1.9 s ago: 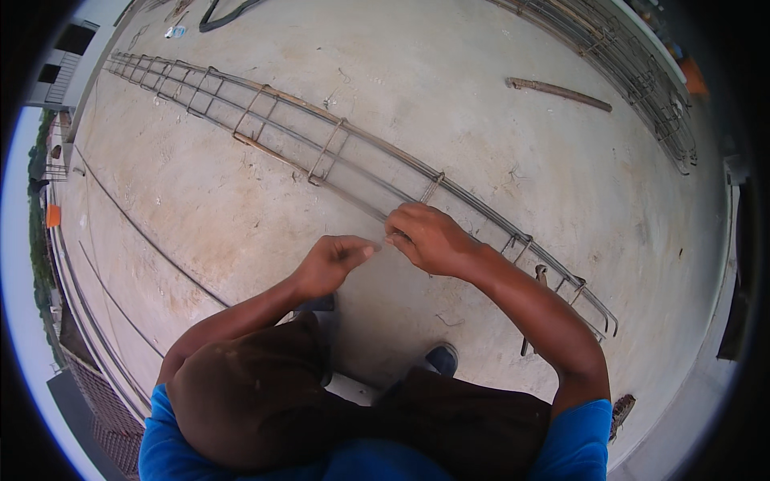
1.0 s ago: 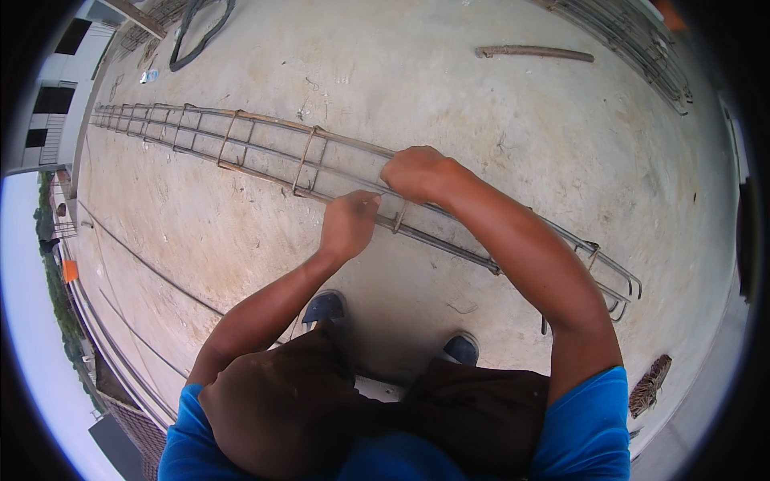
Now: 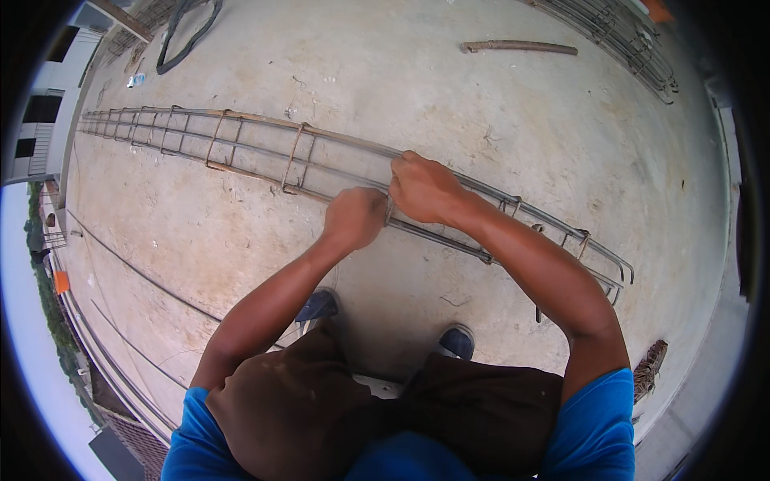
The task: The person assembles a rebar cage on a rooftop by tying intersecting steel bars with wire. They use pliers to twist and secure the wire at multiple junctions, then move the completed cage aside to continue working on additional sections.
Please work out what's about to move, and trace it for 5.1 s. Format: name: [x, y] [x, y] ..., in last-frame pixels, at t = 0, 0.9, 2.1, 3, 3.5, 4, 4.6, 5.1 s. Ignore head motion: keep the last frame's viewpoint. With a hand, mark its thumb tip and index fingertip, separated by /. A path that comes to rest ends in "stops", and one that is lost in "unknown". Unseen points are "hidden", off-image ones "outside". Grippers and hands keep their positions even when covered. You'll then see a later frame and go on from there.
thin tie wire: [386, 209] [396, 200] [384, 193] [385, 194] [402, 195] [397, 197] [396, 189] [396, 190]
left hand: [381, 202]/[379, 202] [401, 199]/[382, 197] [391, 197]/[377, 196] [387, 199]/[377, 199] [400, 202]/[390, 199] [394, 201]/[390, 200] [390, 198]/[391, 181] [398, 188]/[397, 188]
right hand: [397, 181]/[403, 180] [417, 206]/[426, 189] [390, 202]/[388, 193] [398, 183]/[389, 176] [406, 185]/[408, 182] [413, 187]/[420, 175] [410, 185]/[409, 188] [411, 184]/[409, 193]

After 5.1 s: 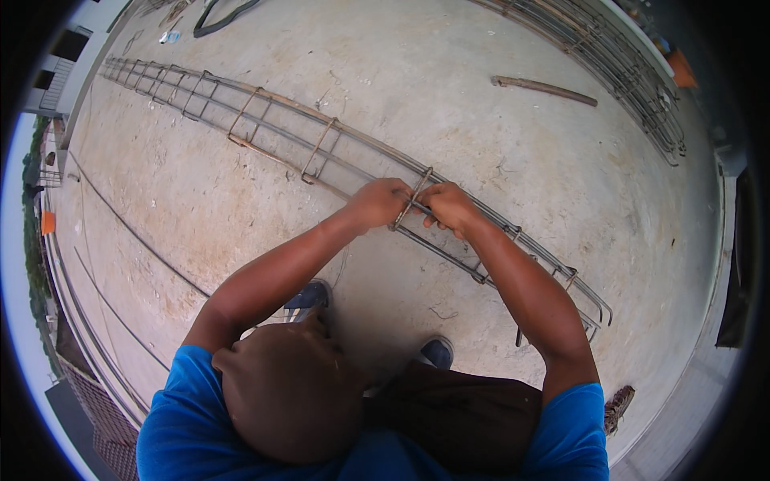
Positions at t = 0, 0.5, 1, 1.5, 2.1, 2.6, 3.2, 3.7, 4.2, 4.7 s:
left hand: [409, 197]/[407, 198] [410, 202]/[406, 197] [408, 203]/[403, 197] [410, 202]/[406, 197] [393, 203]/[390, 193] [404, 204]/[394, 206] [409, 213]/[391, 208] [406, 210]/[394, 208] stops
right hand: [421, 196]/[417, 204] [412, 200]/[412, 210] [416, 194]/[409, 204] [409, 219]/[407, 212] [410, 211]/[410, 211] [411, 222]/[409, 213] [418, 218]/[419, 211] [418, 201]/[407, 200] [417, 195]/[414, 194] [419, 202]/[418, 199]

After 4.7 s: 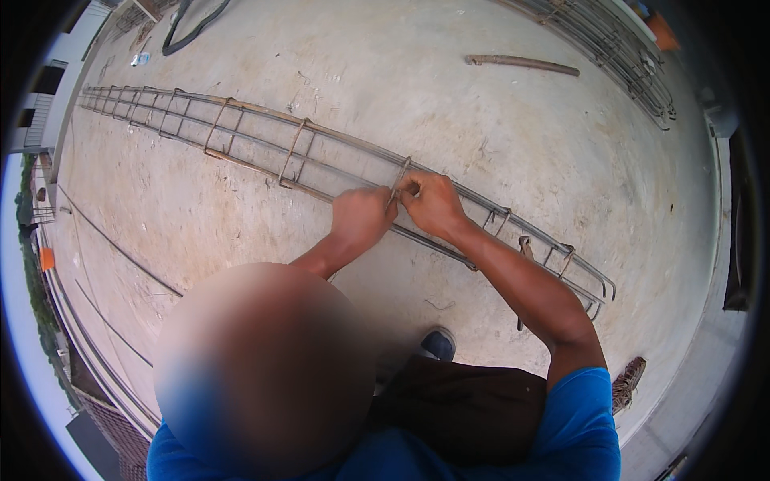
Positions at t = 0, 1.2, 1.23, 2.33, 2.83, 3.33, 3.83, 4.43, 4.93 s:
thin tie wire: [395, 196] [415, 223] [416, 225] [401, 215] [408, 187] [406, 184] [404, 184] [396, 202] [405, 212]
left hand: [394, 202]/[383, 203] [413, 225]/[419, 220] [419, 230]/[423, 219] [395, 210]/[406, 192] [402, 199]/[401, 193] [405, 192]/[397, 189] [397, 197]/[394, 190] [395, 193]/[398, 184] [375, 219]/[374, 216]
right hand: [402, 194]/[402, 191] [399, 191]/[405, 192] [398, 192]/[407, 194] [400, 222]/[404, 219] [418, 177]/[421, 180] [417, 179]/[419, 182] [420, 182]/[420, 178] [399, 231]/[396, 225] [433, 206]/[437, 204]

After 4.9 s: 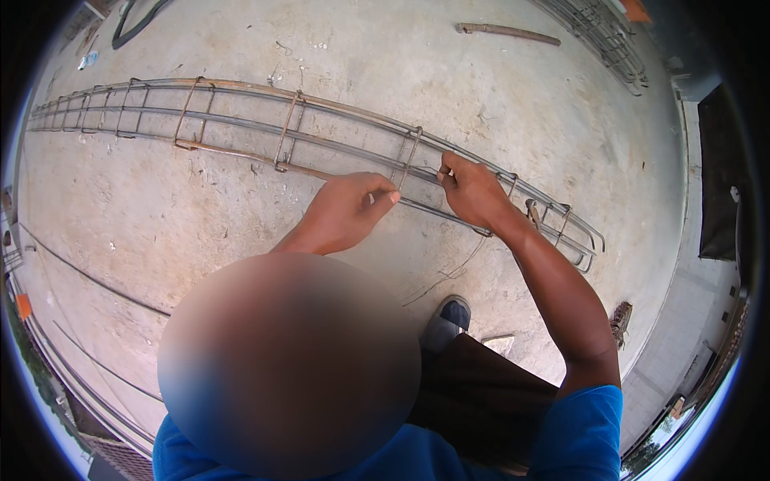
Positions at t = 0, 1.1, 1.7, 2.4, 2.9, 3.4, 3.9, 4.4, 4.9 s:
long-handled steel pliers: [533, 216] [552, 210] [460, 142] [455, 150] [453, 153] [455, 171] [457, 135] [461, 170] [447, 161]
thin tie wire: [419, 184] [500, 234] [489, 248] [485, 238] [491, 214] [505, 210] [582, 112] [572, 220] [541, 186]
left hand: [394, 195]/[387, 192] [512, 221]/[501, 216] [451, 163]/[453, 147] [433, 156]/[454, 149] [442, 142]/[461, 138] [442, 143]/[457, 163] [431, 128]/[449, 130] [444, 139]/[463, 150] [438, 134]/[452, 155]
right hand: [444, 175]/[445, 172] [539, 222]/[547, 227] [483, 173]/[471, 140] [484, 169]/[472, 150] [483, 171]/[484, 143] [510, 227]/[510, 153] [498, 116]/[502, 111] [496, 202]/[519, 207] [500, 189]/[503, 159]

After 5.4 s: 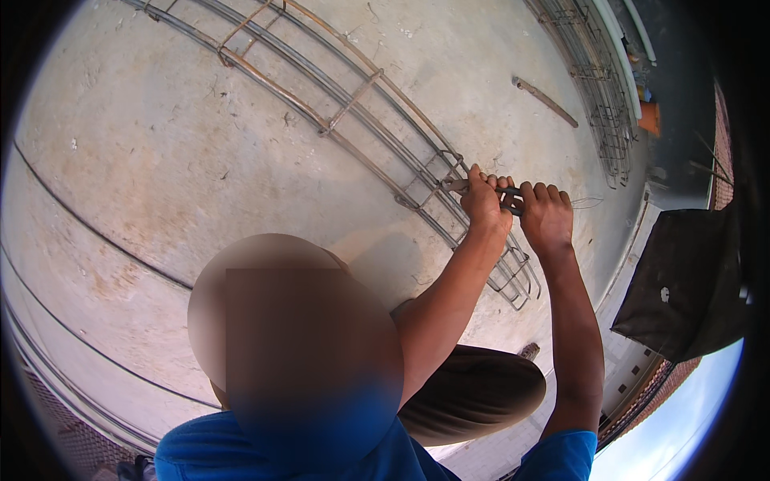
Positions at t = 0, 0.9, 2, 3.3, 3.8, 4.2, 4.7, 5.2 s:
long-handled steel pliers: [488, 194] [482, 212] [597, 223] [442, 217] [464, 214] stops
thin tie wire: [581, 203] hidden [584, 178] [270, 112] [301, 122] [147, 146] [231, 95] [277, 110]
left hand: [474, 165]/[483, 180] [483, 178]/[479, 193] [588, 192]/[586, 197] [265, 120]/[262, 128] [298, 117]/[299, 116] [250, 116]/[258, 114] [202, 119]/[214, 114] [257, 117]/[265, 118]
right hand: [524, 197]/[529, 197] [503, 245]/[512, 248] [580, 245]/[570, 242] [441, 250]/[453, 223] [441, 196]/[449, 182] [296, 87]/[313, 93] [291, 54]/[298, 68] [335, 71]/[334, 71]

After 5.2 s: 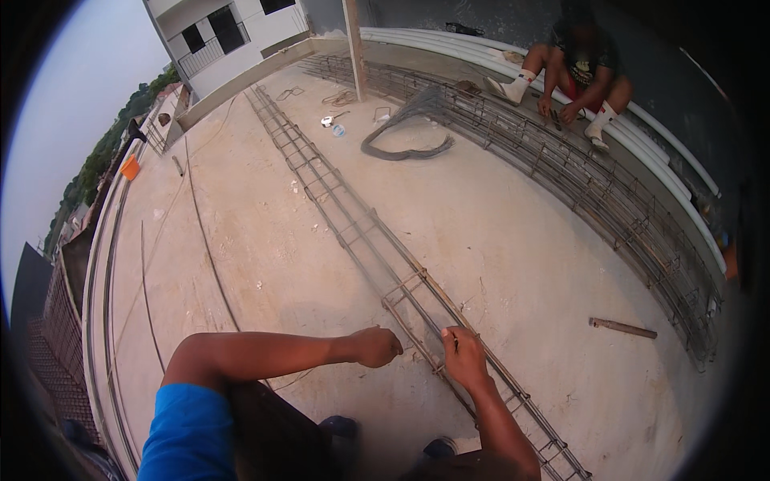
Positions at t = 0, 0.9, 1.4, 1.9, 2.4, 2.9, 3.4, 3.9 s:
thin tie wire: [405, 349] [366, 385] [442, 356] [324, 321] [337, 322] [360, 333] [363, 334] [361, 340]
left hand: [393, 349]/[397, 351] [431, 352]/[429, 352] [441, 355]/[437, 360] [440, 357]/[437, 361] [447, 358]/[440, 360] stops
right hand: [444, 332]/[444, 331] [456, 343]/[451, 336] [458, 357]/[462, 354] [463, 354]/[464, 355] [454, 374]/[454, 366] [451, 370]/[457, 356] [459, 351]/[467, 346] [463, 350]/[474, 347]

